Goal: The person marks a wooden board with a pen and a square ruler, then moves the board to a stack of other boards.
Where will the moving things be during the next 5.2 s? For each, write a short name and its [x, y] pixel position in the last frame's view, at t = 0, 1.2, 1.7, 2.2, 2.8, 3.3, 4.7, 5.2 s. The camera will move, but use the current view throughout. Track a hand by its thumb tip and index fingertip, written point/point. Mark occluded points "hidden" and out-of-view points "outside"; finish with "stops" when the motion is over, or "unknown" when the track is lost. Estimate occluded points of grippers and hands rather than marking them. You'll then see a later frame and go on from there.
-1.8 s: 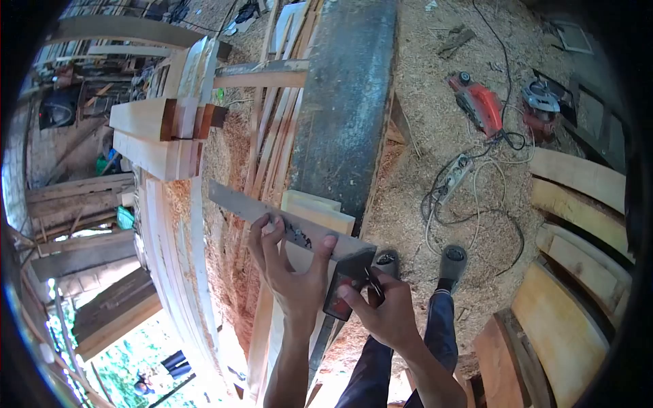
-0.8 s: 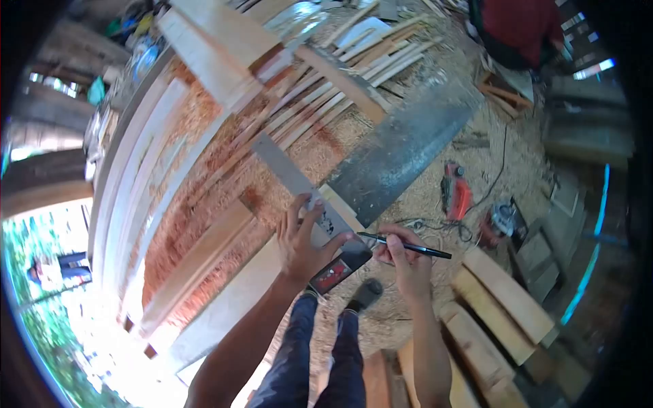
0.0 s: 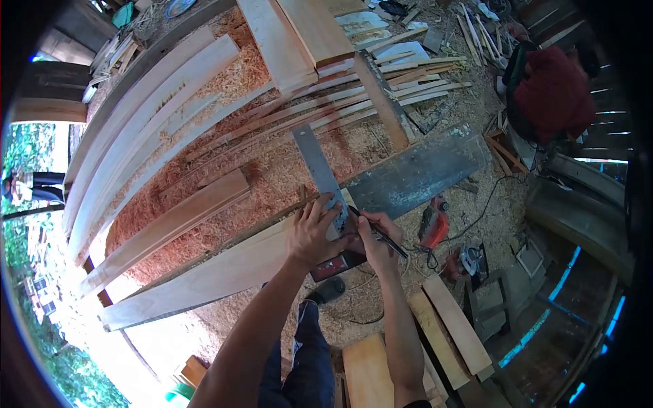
metal try square with black and red handle: [331, 199] [343, 215] [345, 228] [335, 229] [338, 229] [339, 229] [329, 210] [326, 209]
black pen: [379, 233] [364, 267] [365, 271] [356, 274] [362, 273] [361, 273] [388, 248] [383, 247]
left hand: [346, 238]/[339, 207] [350, 228]/[343, 212] [332, 212]/[328, 204] [326, 214]/[321, 199] [325, 210]/[324, 199] [329, 212]/[324, 199] [340, 237]/[330, 214] [340, 239]/[330, 215]
right hand: [364, 219]/[365, 216] [351, 259]/[346, 264] [357, 264]/[354, 262] [346, 264]/[344, 259] [356, 263]/[350, 258] [353, 262]/[349, 258] [364, 241]/[366, 235] [360, 238]/[362, 234]

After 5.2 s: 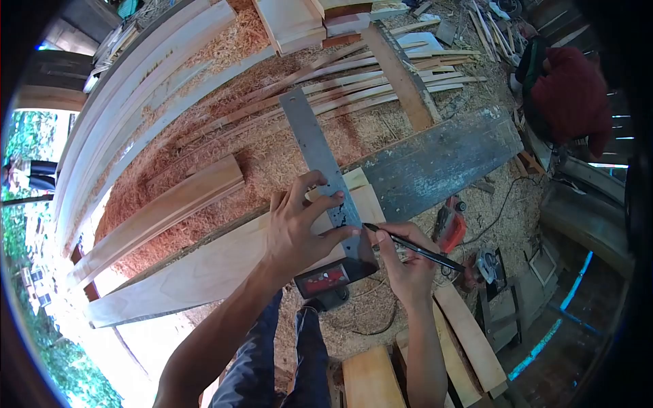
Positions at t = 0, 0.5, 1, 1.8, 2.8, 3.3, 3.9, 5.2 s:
metal try square with black and red handle: [335, 192] [339, 201] [347, 219] [326, 231] [313, 234] stops
black pen: [414, 248] [426, 277] [389, 266] [358, 277] [349, 283] [348, 282] [340, 281] [348, 281]
left hand: [352, 235]/[340, 200] [351, 233]/[341, 202] [337, 206]/[313, 181] [313, 210]/[311, 192] [304, 216]/[298, 192] [296, 215]/[294, 191] [299, 216]/[297, 193] [302, 215]/[298, 195]
right hand: [382, 235]/[384, 229] [393, 275]/[394, 271] [372, 270]/[362, 264] [345, 279]/[335, 281] [334, 283]/[325, 287] [336, 283]/[326, 286] [327, 282]/[319, 281] [328, 281]/[324, 278]

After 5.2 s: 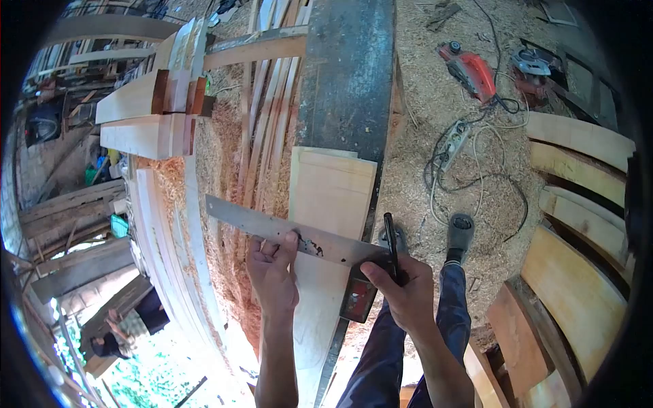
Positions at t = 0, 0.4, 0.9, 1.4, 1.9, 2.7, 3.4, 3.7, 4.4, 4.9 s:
metal try square with black and red handle: [311, 242] [296, 237] [288, 236] [303, 238] [313, 242] [286, 239] [275, 240] [278, 237] [283, 239] [301, 240]
black pen: [392, 246] [389, 254] [385, 256] [385, 271] [371, 293] [346, 193] [315, 205] [320, 205] [399, 245] [405, 243]
left hand: [292, 236]/[279, 225] [291, 234]/[270, 227] [288, 242]/[267, 237] [341, 253]/[283, 234] [341, 248]/[293, 230] [332, 255]/[276, 237] [330, 261]/[274, 242] [334, 259]/[279, 242] [334, 259]/[277, 242] [340, 254]/[285, 235]
right hand: [364, 269]/[368, 264] [350, 281]/[364, 264] [345, 280]/[358, 259] [355, 294]/[367, 280] [350, 310]/[361, 299] [309, 227]/[308, 216] [291, 226]/[293, 215] [294, 226]/[296, 215] [372, 257]/[374, 251] [371, 273]/[376, 255]

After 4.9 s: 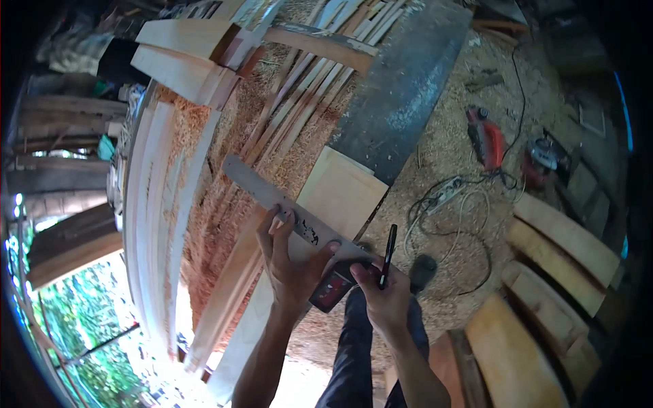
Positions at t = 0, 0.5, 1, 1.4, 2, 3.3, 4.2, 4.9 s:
black pen: [389, 256] [379, 260] [379, 261] [379, 260] [364, 273] [408, 255] [380, 259] [373, 244]
left hand: [333, 247]/[296, 215] [330, 250]/[294, 222] [333, 247]/[295, 220] [332, 247]/[295, 217] [329, 244]/[294, 219] [328, 245]/[293, 219] [326, 249]/[287, 219] [314, 241]/[289, 224]
right hand: [355, 270]/[361, 258] [353, 270]/[355, 250] [355, 268]/[355, 251] [355, 268]/[353, 254] [333, 295]/[344, 269] [373, 255]/[373, 245] [348, 247]/[350, 242] [356, 268]/[357, 272]

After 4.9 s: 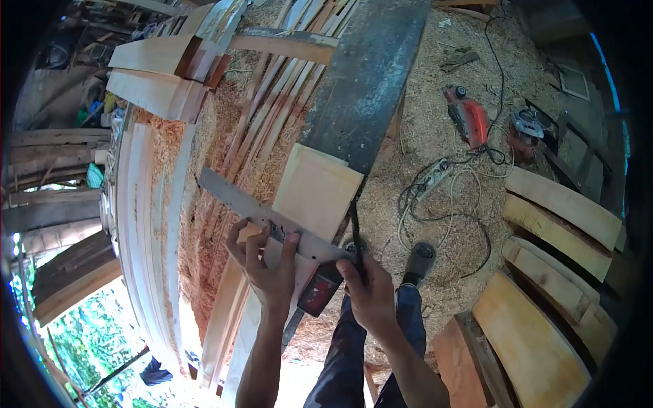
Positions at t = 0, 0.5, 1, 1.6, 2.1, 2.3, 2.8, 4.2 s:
metal try square with black and red handle: [286, 232] [302, 295] [255, 358] [309, 160] [370, 82] [364, 84] [362, 71] [354, 50]
black pen: [356, 237] [386, 328] [331, 390] [458, 89] [430, 50] [422, 49] [414, 30] [348, 95]
long pale wooden board: [270, 296] [270, 296] [270, 296] [270, 296] [270, 296] [270, 296] [270, 296] [287, 307]
left hand: [296, 241]/[268, 227] [230, 277]/[229, 264] [186, 381]/[191, 369] [155, 234]/[162, 219] [267, 116]/[272, 114] [272, 112]/[277, 108] [269, 85]/[270, 84] [280, 323]/[232, 298]
right hand: [341, 264]/[343, 268] [375, 351]/[379, 353] outside [475, 118]/[481, 114] [437, 56]/[442, 52] [431, 50]/[434, 46] [422, 29]/[434, 44] [367, 86]/[345, 77]

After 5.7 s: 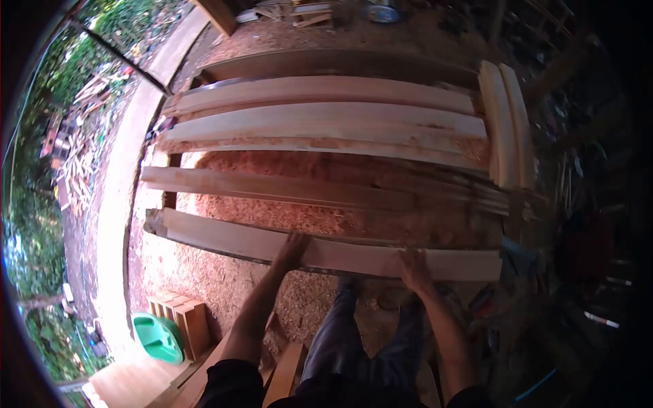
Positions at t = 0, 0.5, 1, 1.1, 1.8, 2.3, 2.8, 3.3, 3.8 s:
long pale wooden board: [332, 255] [334, 268] [334, 265] [337, 263] [386, 258] [391, 256] [385, 263] [358, 262] [346, 260]
left hand: [304, 265]/[310, 236] [301, 280]/[311, 252] [301, 278]/[317, 253] [309, 283]/[324, 263] [317, 255]/[325, 241] [322, 258]/[330, 243] [319, 272]/[333, 255] [319, 273]/[337, 253] [321, 278]/[332, 247]
right hand: [404, 273]/[401, 252] [407, 285]/[403, 266] [407, 282]/[403, 266] [408, 281]/[403, 265] [398, 251]/[398, 243] [396, 244]/[397, 242] [404, 272]/[406, 265] [403, 287]/[399, 260] [407, 284]/[403, 257]

